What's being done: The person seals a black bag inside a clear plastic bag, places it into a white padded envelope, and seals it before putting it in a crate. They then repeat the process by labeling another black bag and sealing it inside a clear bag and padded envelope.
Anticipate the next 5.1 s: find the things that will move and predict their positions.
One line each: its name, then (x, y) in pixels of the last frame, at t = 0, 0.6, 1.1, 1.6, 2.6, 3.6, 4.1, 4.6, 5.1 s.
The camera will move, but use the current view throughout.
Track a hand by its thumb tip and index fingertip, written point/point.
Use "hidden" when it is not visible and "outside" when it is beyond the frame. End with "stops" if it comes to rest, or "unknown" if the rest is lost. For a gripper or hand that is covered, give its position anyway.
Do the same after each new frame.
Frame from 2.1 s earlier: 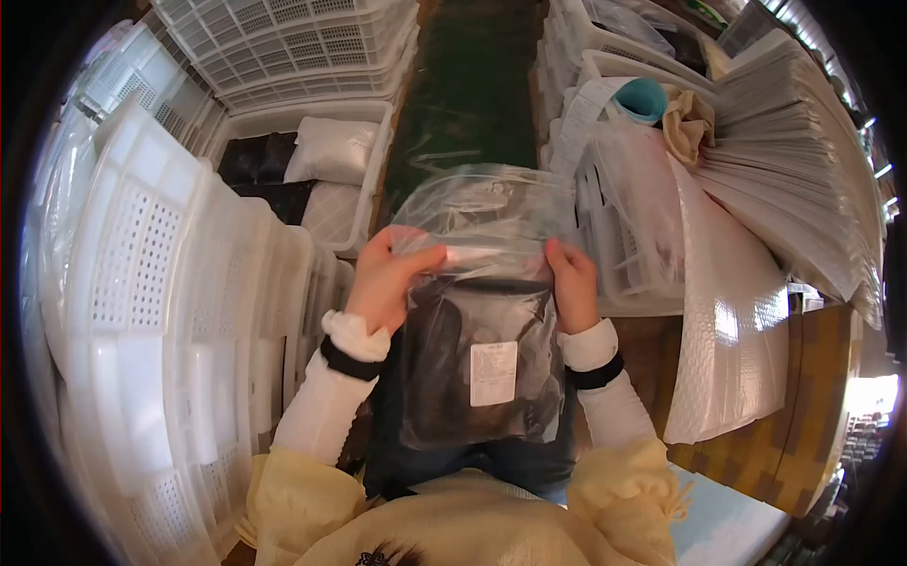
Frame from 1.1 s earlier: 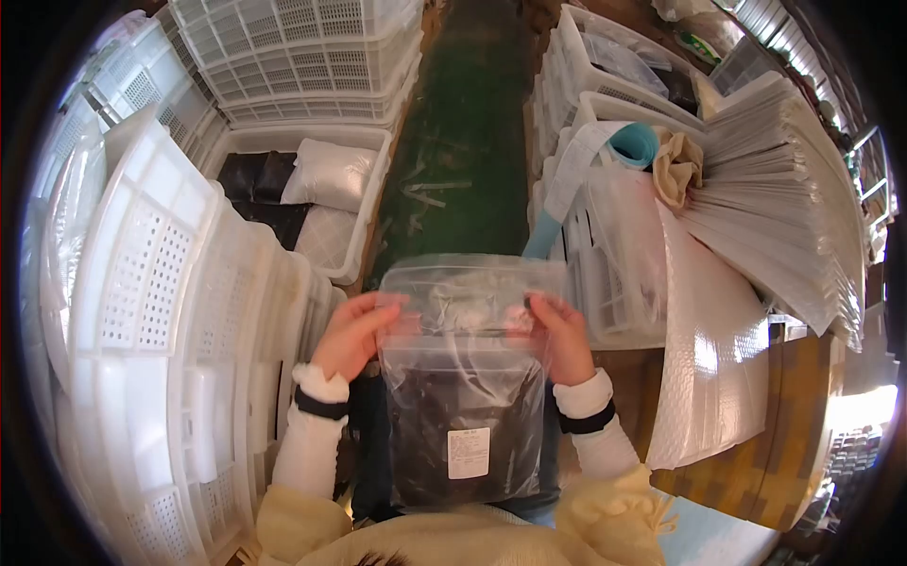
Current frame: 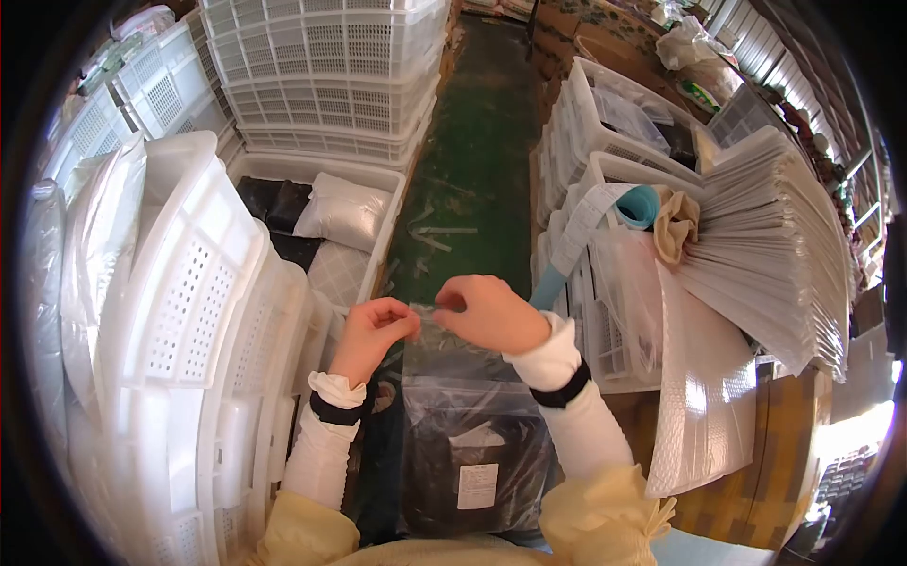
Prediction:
left hand: (413, 321)/(415, 321) (420, 322)/(421, 320) (433, 324)/(431, 322) (452, 328)/(449, 322) (483, 331)/(482, 327) (517, 337)/(509, 329) (526, 335)/(513, 326) (541, 337)/(532, 330) (531, 337)/(523, 330)
right hand: (446, 319)/(447, 305) (439, 322)/(444, 317) (454, 327)/(458, 321) (471, 331)/(475, 329) (514, 340)/(519, 338) (560, 338)/(558, 335) (569, 334)/(564, 338) (554, 337)/(549, 336) (550, 338)/(547, 337)

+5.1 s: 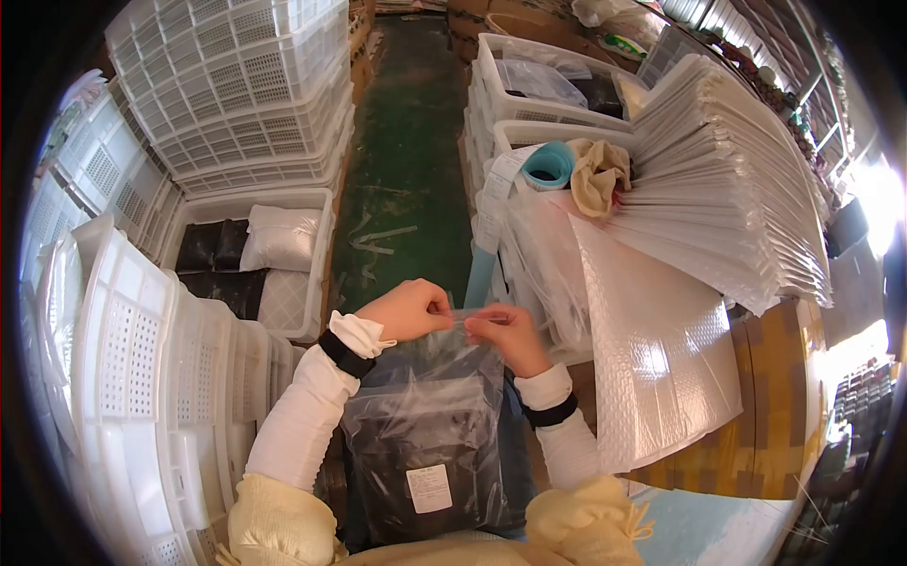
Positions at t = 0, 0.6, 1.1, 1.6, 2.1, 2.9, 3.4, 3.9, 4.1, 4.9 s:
clear zip bag containing a labeled black bag: (424, 441) (421, 441) (427, 471) (419, 463) (419, 445) (421, 450) (424, 449) (423, 445) (425, 446) (422, 454)
left hand: (448, 325)/(441, 320) (403, 351)/(396, 343) (415, 497)/(409, 491) (461, 516)/(476, 481) (462, 459)/(461, 415) (431, 417)/(438, 374) (412, 370)/(397, 343) (405, 339)/(401, 336) (409, 341)/(405, 339) (432, 354)/(429, 352)
right hand: (470, 322)/(468, 321) (471, 341)/(469, 339) (499, 479)/(492, 472) (504, 399)/(503, 395) (470, 391)/(457, 346) (452, 360)/(448, 348) (463, 346)/(450, 343) (471, 338)/(469, 334) (448, 341)/(449, 337) (456, 348)/(458, 349)

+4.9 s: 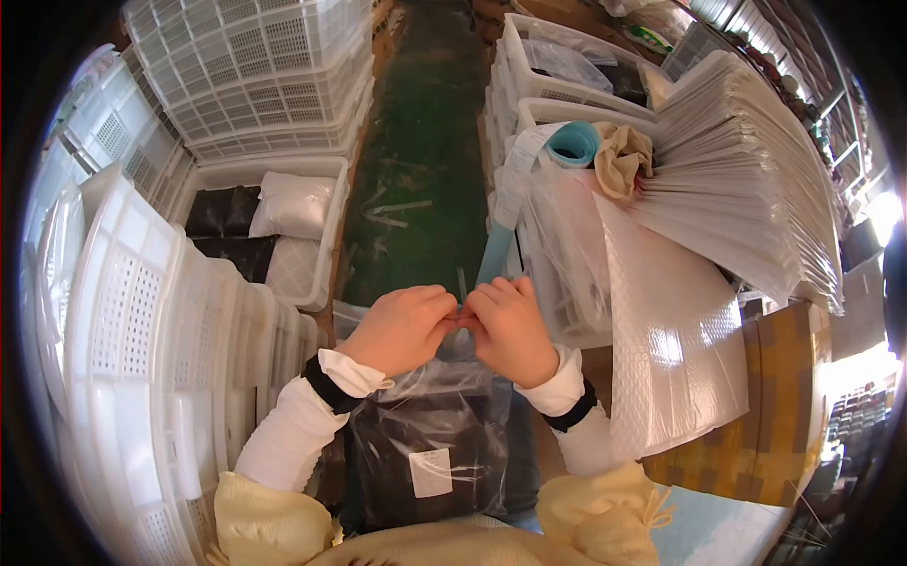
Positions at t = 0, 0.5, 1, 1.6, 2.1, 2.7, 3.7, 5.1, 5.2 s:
clear zip bag containing a labeled black bag: (429, 429) (429, 471) (442, 468) (441, 462) (476, 507) hidden (445, 521) (431, 464) (429, 457)
white padded envelope: (670, 333) (670, 333) (670, 333) (707, 289) (393, 321) (417, 401) (392, 361) (460, 320) (464, 322)
left hand: (447, 323)/(444, 321) (373, 466)/(358, 467) (444, 468)/(445, 442) (463, 500)/(483, 470) (461, 509)/(465, 475) (425, 493)/(421, 460) (356, 430)/(358, 401) (379, 338)/(382, 326) (385, 340)/(387, 328)
right hand: (472, 320)/(474, 320) (509, 467)/(504, 458) (481, 487)/(482, 481) (740, 493)/(762, 471) (524, 414)/(531, 372) (538, 446)/(517, 417) (477, 441)/(498, 383) (482, 440)/(463, 426) (478, 438)/(461, 426)

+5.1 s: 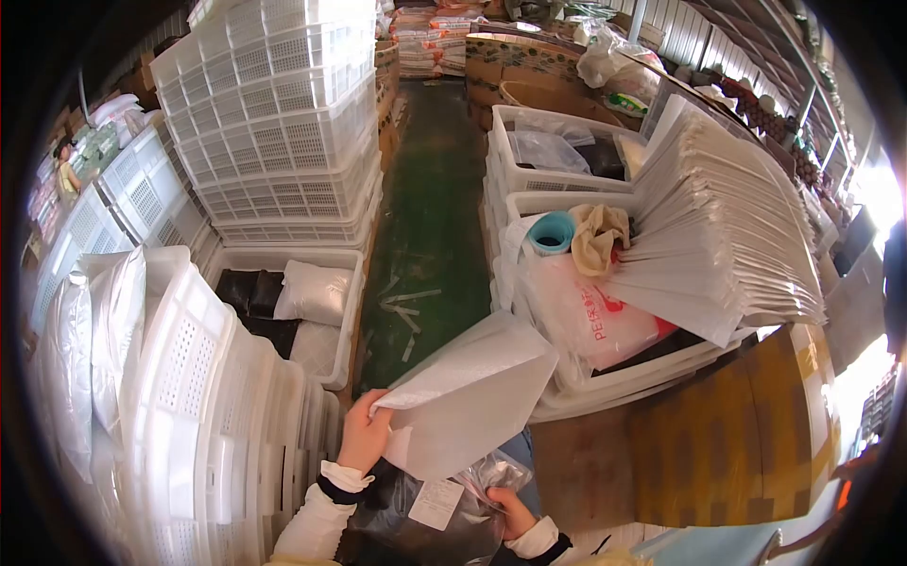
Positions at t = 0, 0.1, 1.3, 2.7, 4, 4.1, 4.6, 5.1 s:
clear zip bag containing a labeled black bag: (439, 509) (438, 505) (499, 503) (491, 508) (482, 514) (484, 517) (491, 531) (490, 532)
white padded envelope: (465, 393) (469, 394) (438, 411) (441, 381) (432, 385) (430, 382) (418, 424) (432, 434)
left hand: (394, 406)/(397, 397) (400, 407)/(401, 399) (398, 453)/(397, 422) (427, 463)/(450, 453) (419, 484)/(428, 451) (420, 480)/(408, 434) (377, 479)/(391, 461) (398, 495)/(394, 492)
right hand: (486, 491)/(470, 481) (483, 491)/(468, 482) (560, 491)/(535, 483) (522, 512)/(525, 484) (483, 507)/(489, 475) (490, 513)/(491, 483) (519, 536)/(499, 499) (516, 532)/(493, 493)

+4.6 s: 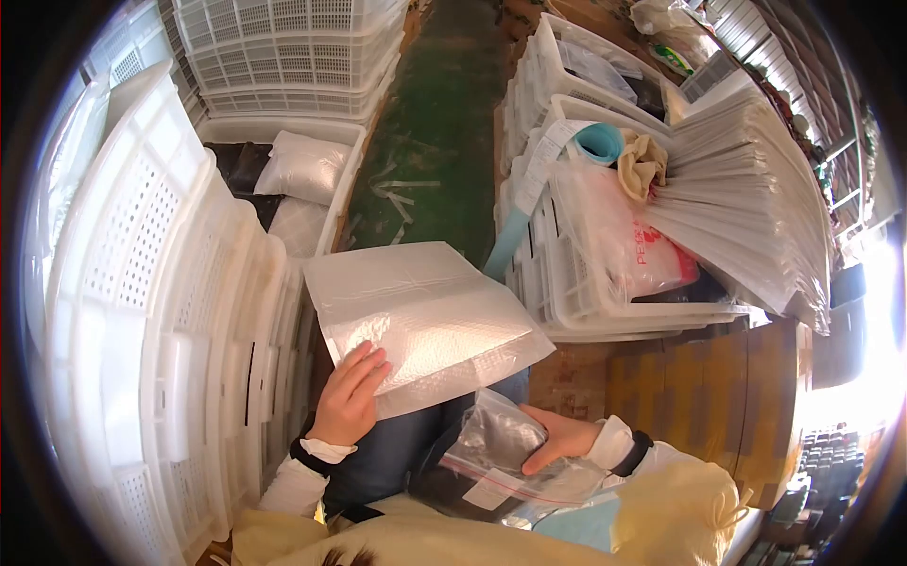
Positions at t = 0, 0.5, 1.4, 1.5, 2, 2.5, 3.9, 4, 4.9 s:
clear zip bag containing a labeled black bag: (496, 464) (495, 465) (494, 464) (495, 460) (492, 455) (479, 451) (470, 476) (472, 475) (464, 473)
white padded envelope: (422, 325) (438, 339) (450, 331) (448, 328) (437, 339) (441, 346) (441, 347) (443, 345) (447, 354)
left hand: (364, 390)/(385, 368) (388, 412)/(386, 408) (383, 430)/(397, 405) (383, 422)/(368, 384) (420, 450)/(413, 410) (384, 407)/(391, 388) (412, 461)/(399, 408) (413, 467)/(402, 409) (426, 487)/(406, 419)
right hand: (524, 472)/(499, 424) (522, 468)/(493, 418) (554, 463)/(526, 423) (557, 463)/(532, 430) (550, 466)/(534, 444) (538, 469)/(523, 442) (521, 439)/(501, 432) (515, 439)/(495, 424) (533, 419)/(541, 388)

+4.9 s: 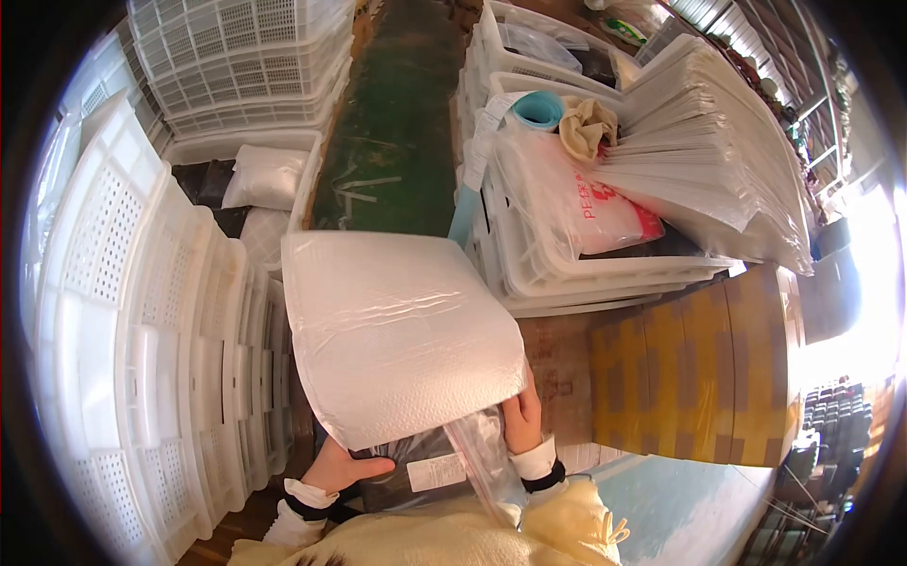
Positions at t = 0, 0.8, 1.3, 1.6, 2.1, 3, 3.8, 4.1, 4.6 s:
clear zip bag containing a labeled black bag: (432, 453) (429, 434) (424, 406) (425, 431) (406, 370) hidden hidden hidden hidden
white padded envelope: (401, 333) (404, 320) (402, 312) (406, 321) (409, 289) (434, 347) (434, 365) (431, 348) (401, 371)
left hand: (393, 468)/(370, 402) (355, 399)/(373, 394) (334, 393)/(372, 386) (349, 417)/(340, 385) (307, 356)/(324, 363) (326, 429)/(321, 441) (427, 316)/(406, 268) (377, 335)/(335, 306) (327, 370)/(299, 320)
right hand: (499, 392)/(504, 359) (493, 365)/(494, 345) (515, 355)/(514, 348) (520, 386)/(510, 376) (540, 344)/(513, 348) (596, 360)/(576, 354) (501, 441)/(484, 409) (561, 344)/(511, 326) (517, 303)/(534, 268)

